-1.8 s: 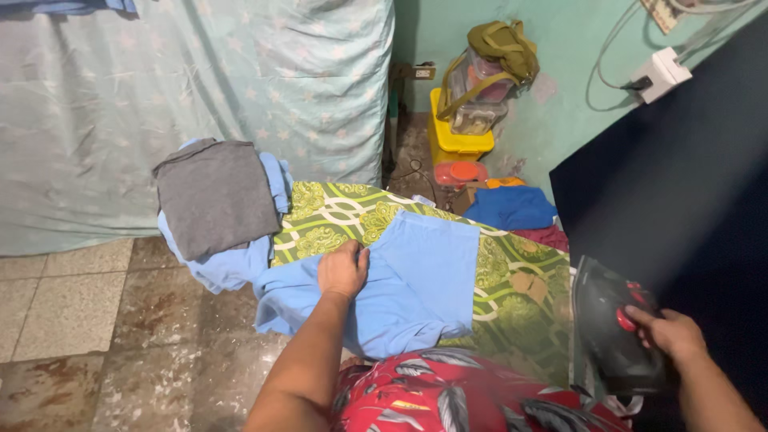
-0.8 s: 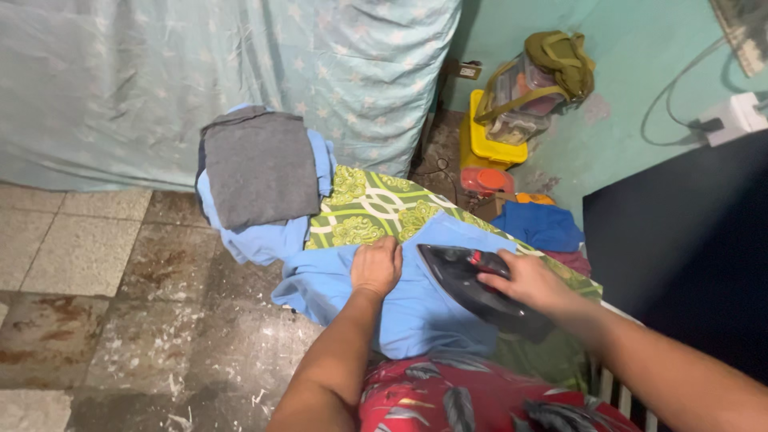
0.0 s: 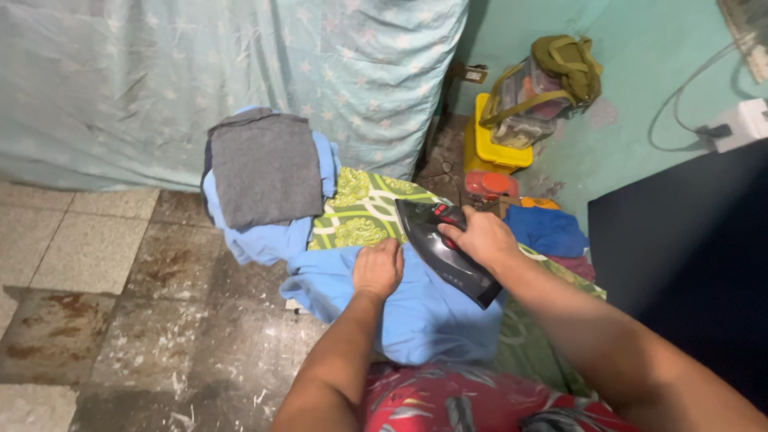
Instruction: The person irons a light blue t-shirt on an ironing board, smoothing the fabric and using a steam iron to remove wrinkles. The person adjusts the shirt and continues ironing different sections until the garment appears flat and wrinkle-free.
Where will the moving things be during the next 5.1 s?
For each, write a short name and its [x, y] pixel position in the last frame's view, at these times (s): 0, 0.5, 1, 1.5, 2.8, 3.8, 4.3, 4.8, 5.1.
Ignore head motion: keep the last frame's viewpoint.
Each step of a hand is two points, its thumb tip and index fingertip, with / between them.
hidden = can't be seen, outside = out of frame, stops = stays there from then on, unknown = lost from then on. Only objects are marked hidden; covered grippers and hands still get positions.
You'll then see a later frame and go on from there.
black and red steam iron: [446, 250] [490, 268] [462, 233] [463, 230] [533, 287] [472, 282] [477, 281] [468, 260] [503, 271]
left hand: [402, 249]/[395, 251] [399, 248]/[393, 250] [398, 248]/[391, 251] [404, 254]/[409, 243] stops
right hand: [441, 230]/[464, 222] [490, 245]/[506, 241] [460, 204]/[476, 195] [458, 200]/[473, 193] [536, 258]/[551, 258] [472, 266]/[493, 255] [474, 264]/[492, 261] [462, 239]/[480, 237] [503, 237]/[522, 242]

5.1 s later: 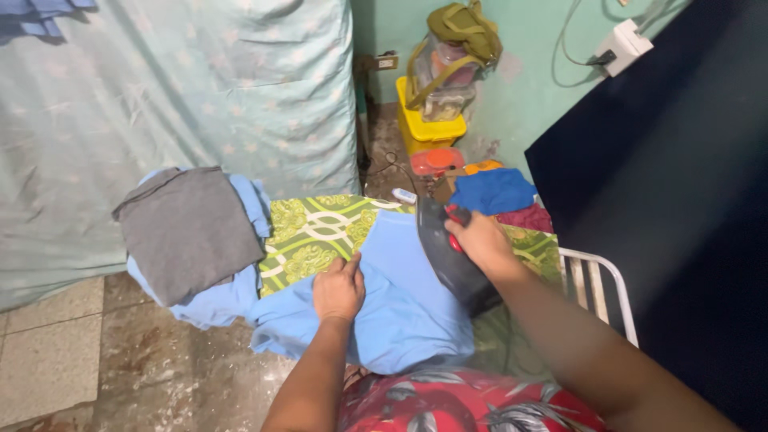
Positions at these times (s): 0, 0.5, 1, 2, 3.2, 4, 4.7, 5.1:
black and red steam iron: [456, 254] [467, 263] [451, 255] [401, 261] [631, 326] [679, 330] stops
light blue t-shirt: [390, 302] [390, 302] [390, 302] [390, 302] [403, 309] [374, 314] [309, 374] [444, 293]
left hand: [357, 269]/[360, 256] [357, 271]/[360, 257] [358, 269]/[359, 255] [353, 268]/[353, 254] [391, 283]/[362, 278] [327, 293]/[345, 315] [61, 325]/[137, 312] [301, 241]/[297, 236]
right hand: [445, 223]/[465, 220] [472, 229]/[486, 236] [454, 223]/[468, 236] [404, 233]/[424, 223] [625, 288]/[641, 302] [433, 414]/[421, 386] [599, 402]/[588, 385] [592, 225]/[614, 188]

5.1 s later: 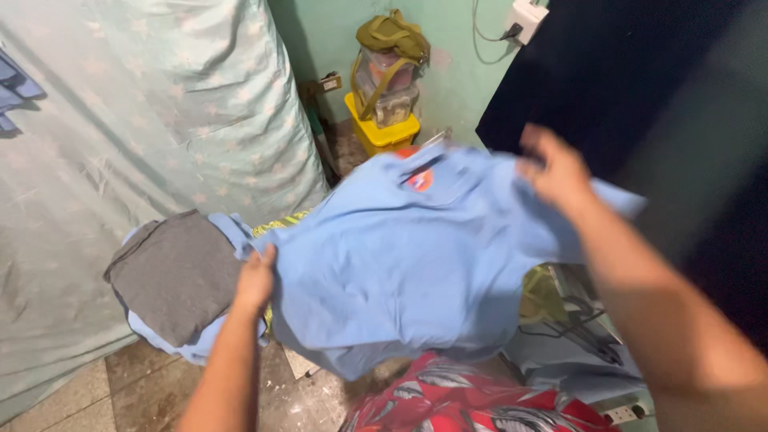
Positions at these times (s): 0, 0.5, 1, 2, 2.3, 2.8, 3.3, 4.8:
light blue t-shirt: [408, 258] [405, 258] [403, 281] [430, 296] [414, 246] [408, 269] [408, 278] [401, 275]
left hand: [273, 245]/[271, 244] [298, 261]/[310, 268] [217, 259]/[245, 257] [251, 248]/[274, 260] [273, 223]/[285, 235] [293, 243]/[295, 250] [284, 307]/[279, 309] [450, 234]/[446, 212]
right hand: [518, 166]/[528, 130] [511, 250]/[513, 259] [607, 269]/[582, 256] [607, 236]/[599, 242] [554, 215]/[540, 220] [523, 232]/[511, 241] [539, 294]/[551, 277] [528, 223]/[533, 213]

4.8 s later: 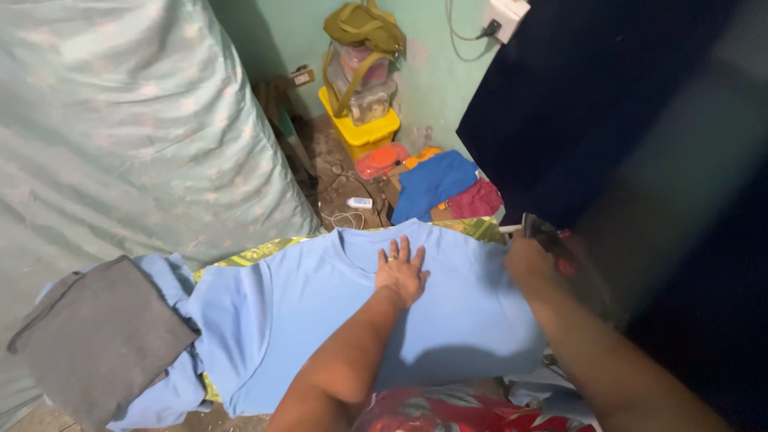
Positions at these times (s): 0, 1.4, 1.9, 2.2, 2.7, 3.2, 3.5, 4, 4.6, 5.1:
black and red steam iron: [566, 266] [585, 290] [491, 310] [453, 266] [461, 281] [463, 287] [460, 284] [453, 278] [446, 263] [471, 313]
left hand: [426, 273]/[421, 247] [414, 274]/[421, 252] [408, 274]/[417, 253] [402, 276]/[411, 250] [401, 273]/[409, 247] [398, 274]/[408, 247] [398, 274]/[408, 249] [398, 276]/[408, 248] [399, 276]/[407, 246] [415, 246]/[403, 232]
right hand: [513, 251]/[518, 240] [563, 260]/[576, 270] [494, 286]/[497, 292] [454, 228]/[470, 232] [462, 255]/[467, 275] [471, 261]/[470, 277] [460, 256]/[462, 272] [450, 259]/[454, 262] [445, 237]/[452, 247] [473, 306]/[482, 316]

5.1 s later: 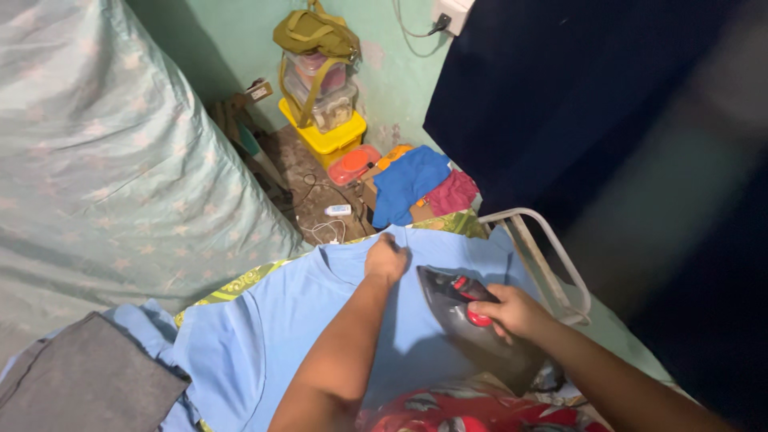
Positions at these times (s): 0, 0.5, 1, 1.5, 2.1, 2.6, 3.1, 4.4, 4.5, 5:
black and red steam iron: [476, 324] [463, 267] [446, 271] [425, 285] [400, 270] [400, 275] [431, 283] [382, 279] [388, 292] [398, 299]
left hand: [407, 251]/[393, 238] [403, 233]/[401, 229] [354, 246]/[353, 224] [293, 284]/[285, 268] [294, 291]/[285, 270] [291, 292]/[283, 271] stops
right hand: [473, 306]/[483, 315] [458, 235]/[459, 225] [432, 239]/[438, 245] [412, 257]/[424, 262] [384, 240]/[398, 247] [379, 248]/[390, 250] [420, 257]/[423, 244] [364, 253]/[382, 262] [372, 267]/[391, 277] [384, 277]/[392, 274]

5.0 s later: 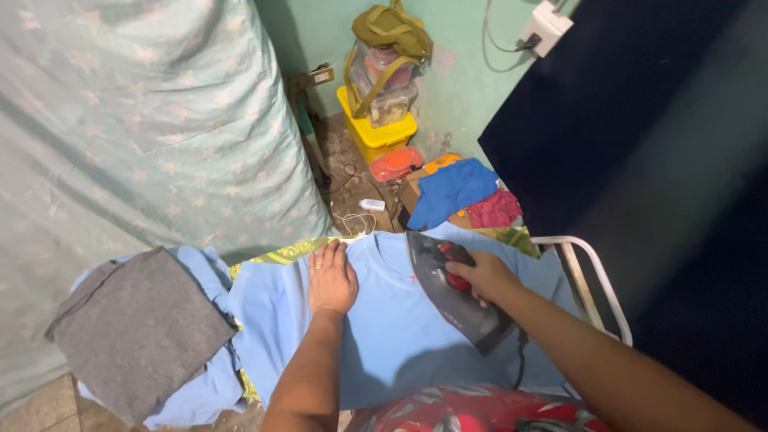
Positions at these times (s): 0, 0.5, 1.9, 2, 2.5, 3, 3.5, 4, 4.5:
black and red steam iron: [458, 290] [480, 327] [455, 326] [431, 308] [444, 292] [462, 294] [426, 325] [387, 304] [358, 285]
light blue t-shirt: [396, 324] [396, 324] [396, 319] [394, 322] [399, 322] [402, 326] [399, 324] [425, 320] [422, 330]
left hand: [346, 263]/[341, 241] [348, 263]/[344, 242] [349, 249]/[343, 236] [352, 249]/[344, 239] [349, 237]/[344, 232] [355, 244]/[345, 237] [324, 262]/[316, 251] [312, 254]/[303, 261] [301, 248]/[302, 251]
right hand: [450, 267]/[454, 266] [476, 307]/[477, 306] [454, 310]/[457, 309] [422, 287]/[433, 292] [434, 275]/[443, 278] [458, 278]/[458, 268] [430, 326]/[431, 312] [370, 276]/[385, 287] [339, 253]/[354, 262]

